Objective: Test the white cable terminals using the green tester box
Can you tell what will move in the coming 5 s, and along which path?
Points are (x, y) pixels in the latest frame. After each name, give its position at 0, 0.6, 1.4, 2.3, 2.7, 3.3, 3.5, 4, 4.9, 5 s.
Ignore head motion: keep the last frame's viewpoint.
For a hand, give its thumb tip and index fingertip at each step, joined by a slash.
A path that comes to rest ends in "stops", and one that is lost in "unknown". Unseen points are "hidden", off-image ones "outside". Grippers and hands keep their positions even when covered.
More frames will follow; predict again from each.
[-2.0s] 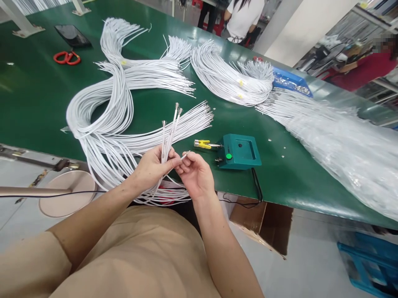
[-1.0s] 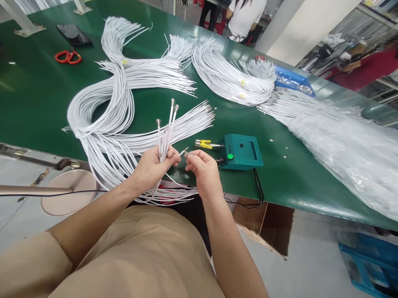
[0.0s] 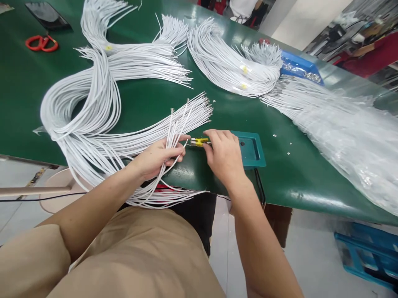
right hand: (205, 143)/(202, 138) (196, 134)/(194, 138) (195, 137)/(192, 139) (196, 138)/(194, 138) (209, 144)/(205, 144) (195, 137)/(192, 142) (198, 141)/(196, 146) (207, 142)/(203, 142) (206, 142)/(201, 142) (206, 141)/(198, 142)

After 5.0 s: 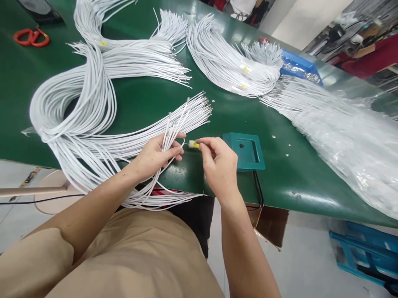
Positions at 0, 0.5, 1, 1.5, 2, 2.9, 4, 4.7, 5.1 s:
bunch of white cables with terminals: (167, 143) (151, 156) (151, 161) (149, 161) (152, 164) (150, 163) (164, 153) (174, 142) (177, 142)
left hand: (184, 148)/(185, 137) (171, 152)/(176, 148) (161, 159)/(163, 163) (169, 167)/(168, 156) (173, 174)/(166, 167) (171, 172)/(164, 167) (181, 158)/(184, 147) (189, 148)/(188, 137) (188, 151)/(189, 140)
right hand: (204, 144)/(196, 144) (182, 172)/(187, 178) (147, 188)/(152, 195) (157, 189)/(158, 196) (173, 165)/(170, 166) (184, 157)/(176, 158) (186, 154)/(184, 155) (208, 147)/(205, 145) (205, 147)/(203, 142)

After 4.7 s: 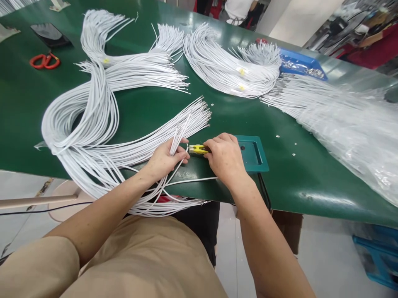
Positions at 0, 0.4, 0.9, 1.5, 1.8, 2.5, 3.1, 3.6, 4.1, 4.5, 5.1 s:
bunch of white cables with terminals: (174, 147) (176, 148) (164, 150) (156, 158) (159, 165) (158, 171) (154, 177) (154, 173) (156, 174) (154, 168) (158, 162)
left hand: (189, 153)/(188, 142) (188, 155)/(189, 145) (181, 155)/(181, 143) (164, 151)/(166, 152) (173, 178)/(168, 167) (173, 178)/(167, 175) (174, 184)/(164, 182) (173, 182)/(172, 165) (172, 182)/(178, 169) (176, 175)/(181, 156) (174, 166)/(180, 153)
right hand: (208, 151)/(205, 149) (206, 151)/(203, 146) (169, 178)/(164, 178) (164, 185)/(164, 193) (168, 181)/(168, 193) (178, 172)/(173, 168) (182, 163)/(172, 171) (181, 172)/(177, 172) (177, 175)/(173, 177) (187, 152)/(176, 164) (181, 158)/(179, 166)

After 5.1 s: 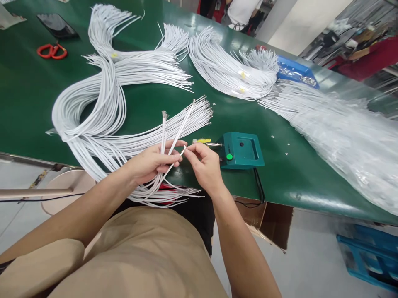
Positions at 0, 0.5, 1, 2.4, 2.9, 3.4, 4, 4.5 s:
bunch of white cables with terminals: (166, 152) (176, 141) (180, 139) (166, 160) (161, 164) stops
left hand: (182, 156)/(186, 145) (193, 147)/(190, 139) (194, 147)/(191, 138) (179, 161)/(185, 159) (184, 171)/(179, 150) (183, 171)/(178, 153) (182, 167)/(181, 168) (180, 166)/(179, 166)
right hand: (187, 150)/(185, 157) (211, 143)/(207, 142) (211, 143)/(207, 145) (188, 142)/(188, 149) (179, 154)/(184, 156) (185, 153)/(186, 159) (194, 147)/(183, 153) (189, 157)/(182, 154)

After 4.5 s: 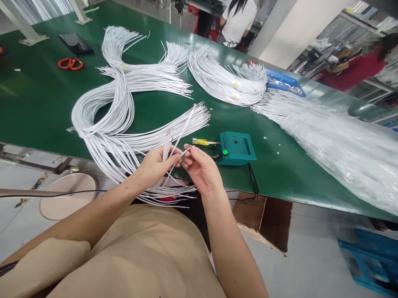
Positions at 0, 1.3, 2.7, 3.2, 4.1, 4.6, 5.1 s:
bunch of white cables with terminals: (167, 155) (169, 153) (170, 143) (169, 143) (176, 141) (182, 138) (182, 139)
left hand: (184, 156)/(183, 158) (186, 153)/(191, 144) (186, 143)/(184, 134) (185, 145)/(185, 133) (192, 142)/(190, 136) (195, 143)/(194, 136) (194, 145)/(192, 138)
right hand: (192, 147)/(186, 146) (189, 151)/(184, 155) (189, 138)/(187, 138) (188, 134)/(186, 138) (202, 141)/(200, 138) (212, 142)/(208, 144) (205, 139)/(204, 138)

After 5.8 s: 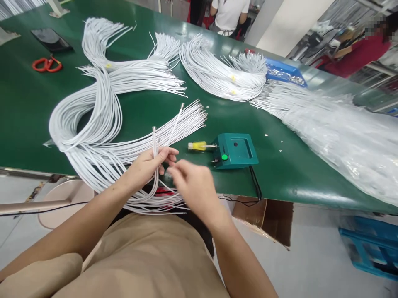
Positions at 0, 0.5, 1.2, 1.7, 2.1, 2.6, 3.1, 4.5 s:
bunch of white cables with terminals: (156, 157) (154, 162) (156, 169) (156, 171) (156, 172) (154, 171) (155, 171) (170, 149)
left hand: (171, 148)/(178, 154) (175, 160)/(178, 154) (181, 171)/(177, 165) (181, 172)/(175, 166) (179, 171)/(178, 173) (176, 170)/(175, 171) (176, 171)/(180, 153) (185, 151)/(186, 143)
right hand: (169, 168)/(171, 175) (171, 158)/(171, 164) (185, 157)/(181, 157) (181, 162)/(179, 159) (185, 162)/(181, 164) (186, 159)/(178, 159) (183, 164)/(176, 168) (203, 147)/(200, 145)

